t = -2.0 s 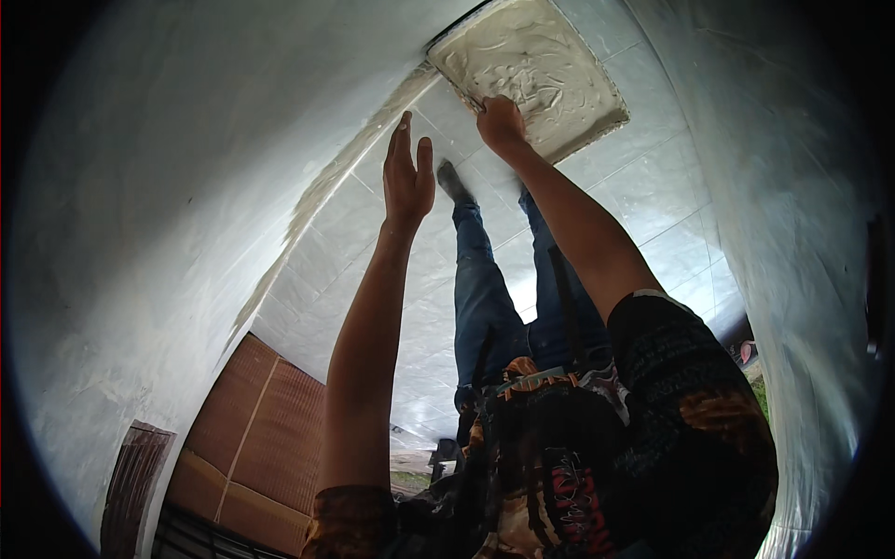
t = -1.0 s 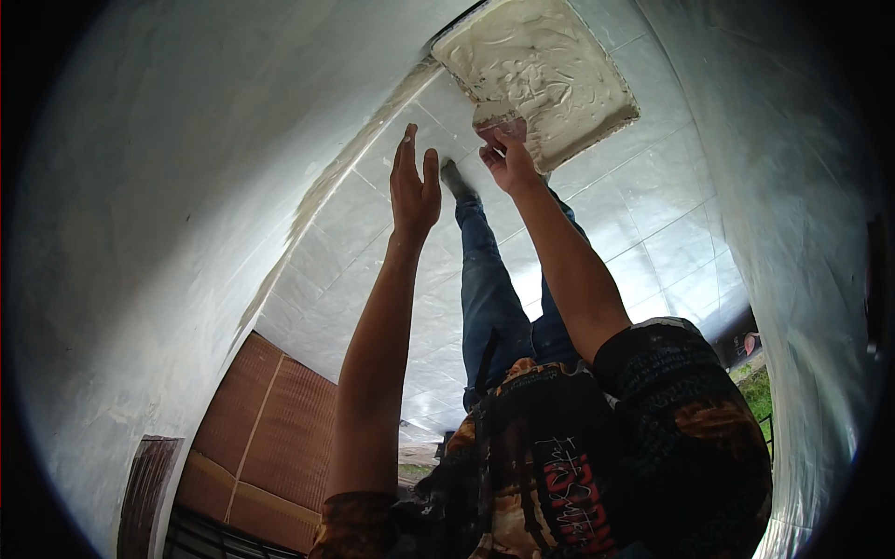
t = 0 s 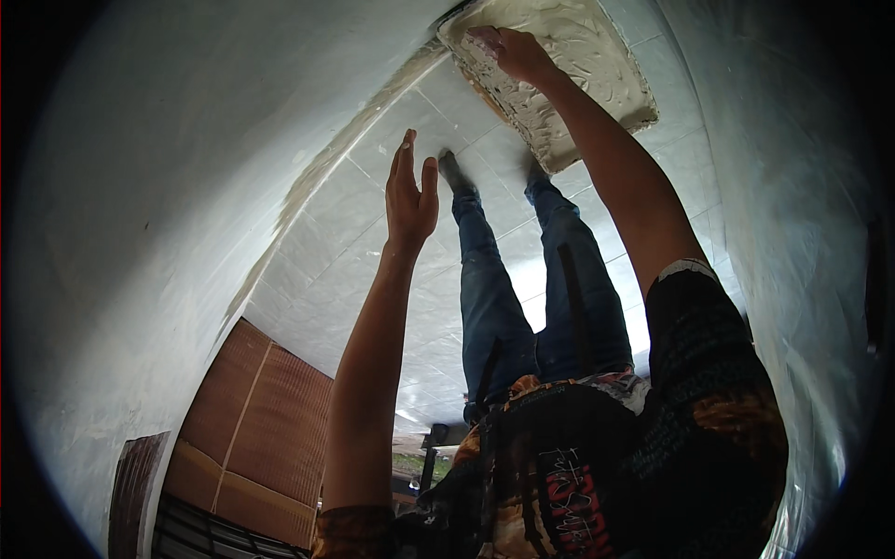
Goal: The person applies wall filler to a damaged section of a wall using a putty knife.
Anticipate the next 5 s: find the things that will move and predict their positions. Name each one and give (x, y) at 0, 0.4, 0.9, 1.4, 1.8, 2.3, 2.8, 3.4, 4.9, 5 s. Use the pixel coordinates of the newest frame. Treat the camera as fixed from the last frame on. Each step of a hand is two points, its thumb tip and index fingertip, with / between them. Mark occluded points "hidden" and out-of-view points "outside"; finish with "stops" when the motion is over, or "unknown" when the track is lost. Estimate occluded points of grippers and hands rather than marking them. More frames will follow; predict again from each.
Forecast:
red plastic putty scraper: (484, 41) (491, 40) (511, 38) (477, 34) (515, 35) (424, 106) (128, 519) hidden hidden hidden
left hand: (433, 156)/(412, 131) (441, 157)/(420, 132) (443, 164)/(421, 137) (455, 166)/(431, 141) (448, 166)/(418, 138) unknown
right hand: (493, 48)/(489, 36) (488, 48)/(484, 40) (505, 44)/(501, 35) (487, 41)/(475, 28) (517, 46)/(505, 36) (461, 133)/(425, 82) (174, 531)/(124, 519) unknown

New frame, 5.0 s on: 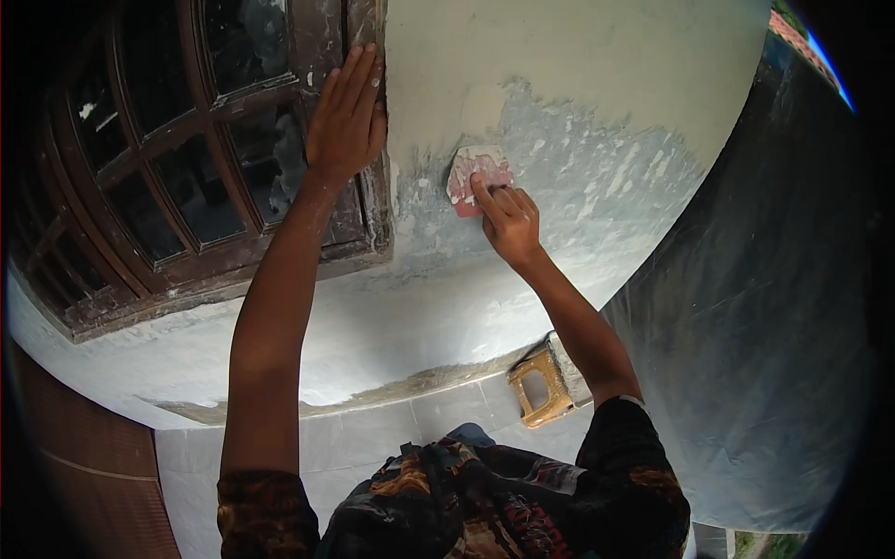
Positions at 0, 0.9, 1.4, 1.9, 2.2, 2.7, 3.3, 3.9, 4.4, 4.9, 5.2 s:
red plastic putty scraper: (478, 177) (488, 173) (480, 188) (468, 191) (482, 167) (474, 177) (466, 176) (483, 125) (483, 119) (489, 135) (484, 151)
right hand: (490, 201)/(471, 175) (496, 198)/(483, 168) (487, 210)/(476, 179) (478, 218)/(468, 185) (487, 191)/(481, 154) (480, 205)/(474, 169) (472, 206)/(466, 168) (488, 164)/(485, 120) (492, 153)/(486, 112) (499, 162)/(495, 121) (493, 187)/(488, 142)

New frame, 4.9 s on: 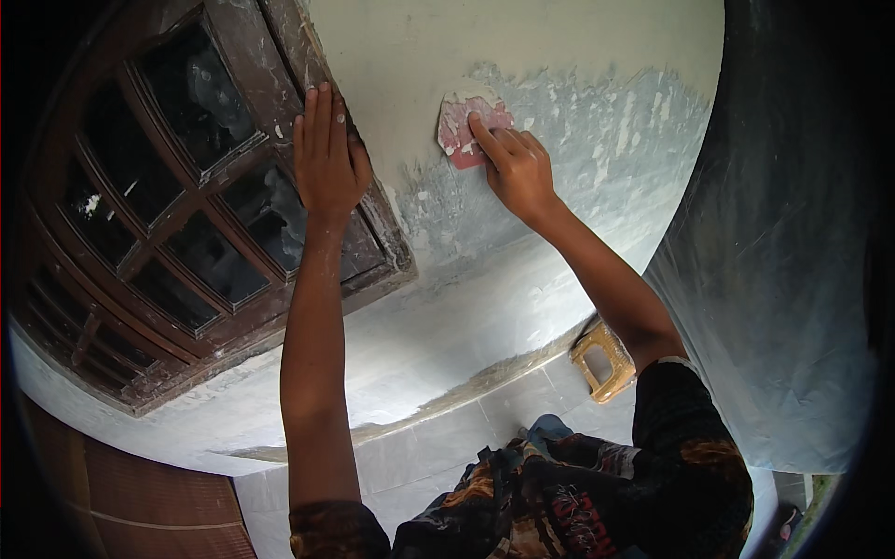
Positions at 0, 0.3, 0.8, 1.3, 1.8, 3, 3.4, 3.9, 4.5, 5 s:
red plastic putty scraper: (473, 129) (472, 147) (467, 124) (474, 116) (477, 113) (455, 162) (470, 124) (487, 136) (440, 198) (443, 195)
right hand: (492, 153)/(472, 113) (492, 180)/(471, 138) (485, 160)/(465, 119) (488, 155)/(472, 111) (492, 151)/(475, 108) (461, 197)/(460, 153) (467, 165)/(482, 124) (483, 174)/(498, 132) (448, 229)/(442, 191) (457, 224)/(443, 187)

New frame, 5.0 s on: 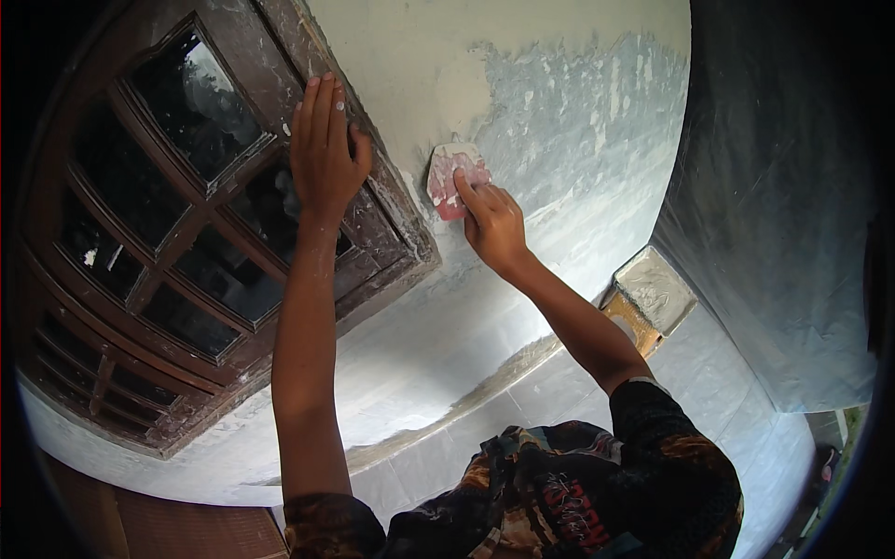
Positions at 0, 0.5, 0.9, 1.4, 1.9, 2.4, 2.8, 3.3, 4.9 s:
red plastic putty scraper: (456, 177) (457, 207) (467, 125) (480, 117) (487, 119) (488, 121) (477, 89) (492, 95) (474, 179)
right hand: (473, 205)/(456, 168) (476, 223)/(457, 192) (486, 155)/(465, 120) (500, 143)/(479, 108) (507, 145)/(486, 111) (508, 148)/(490, 112) (504, 129)/(484, 87) (508, 135)/(492, 93) (490, 203)/(477, 165)

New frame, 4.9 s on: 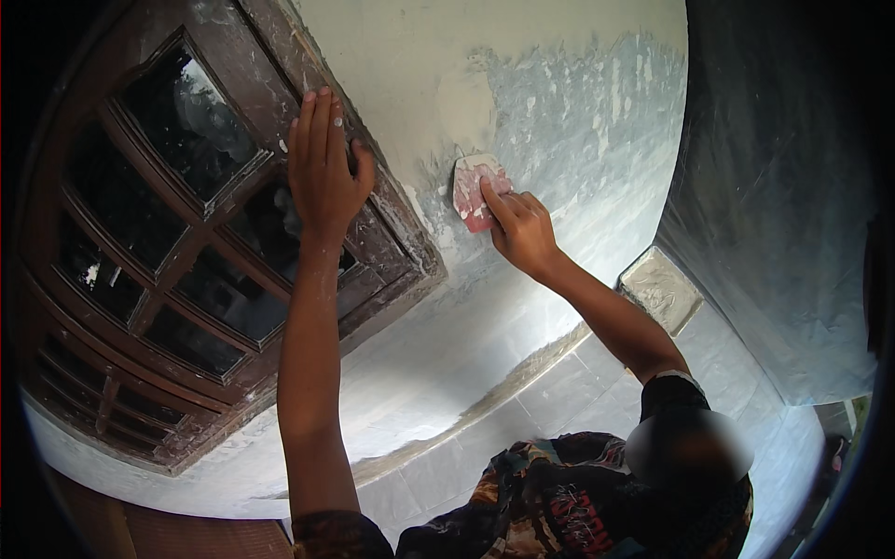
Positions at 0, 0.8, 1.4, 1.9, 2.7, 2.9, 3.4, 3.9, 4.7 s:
red plastic putty scraper: (480, 189) (490, 144) (453, 193) (443, 200) (465, 135) (454, 161) (484, 126) (495, 115) (453, 189)
right hand: (496, 212)/(482, 174) (502, 184)/(493, 137) (474, 214)/(459, 167) (464, 219)/(447, 175) (477, 174)/(465, 130) (473, 192)/(460, 146) (494, 168)/(485, 122) (498, 164)/(494, 116) (470, 215)/(460, 171)

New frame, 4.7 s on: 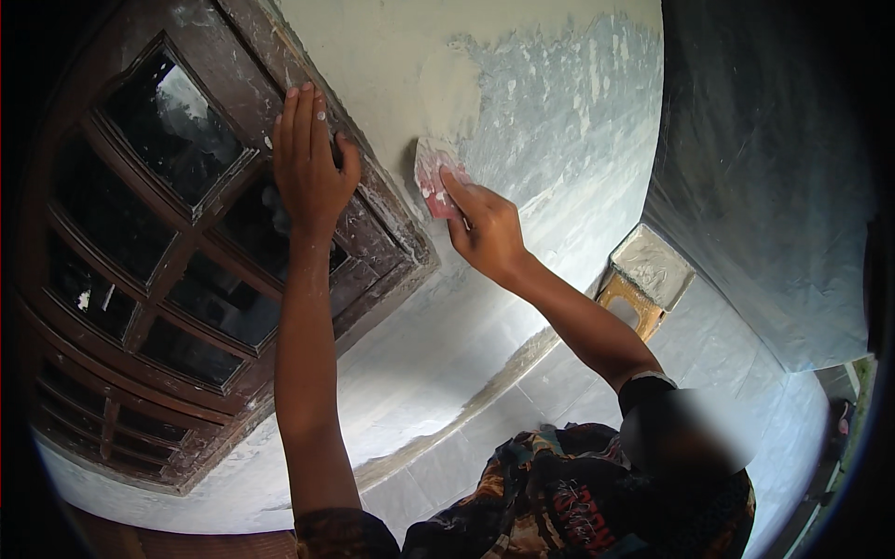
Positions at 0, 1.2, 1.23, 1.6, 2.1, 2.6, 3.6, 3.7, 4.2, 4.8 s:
red plastic putty scraper: (439, 176) (467, 91) (457, 99) (468, 98) (469, 100) (477, 101) (476, 93) (458, 113) (447, 107) (406, 152)
left hand: (332, 132)/(319, 89) (347, 132)/(340, 90) (349, 131)/(343, 90) (345, 132)/(338, 90) (344, 132)/(338, 92) (346, 131)/(340, 91) (346, 133)/(340, 91) (345, 134)/(339, 92) stops
right hand: (458, 201)/(445, 158) (462, 140)/(465, 97) (466, 136)/(468, 95) (471, 141)/(473, 99) (474, 142)/(474, 99) (479, 142)/(480, 100) (476, 137)/(479, 95) (461, 155)/(460, 114) (453, 149)/(448, 106) (429, 178)/(413, 138)

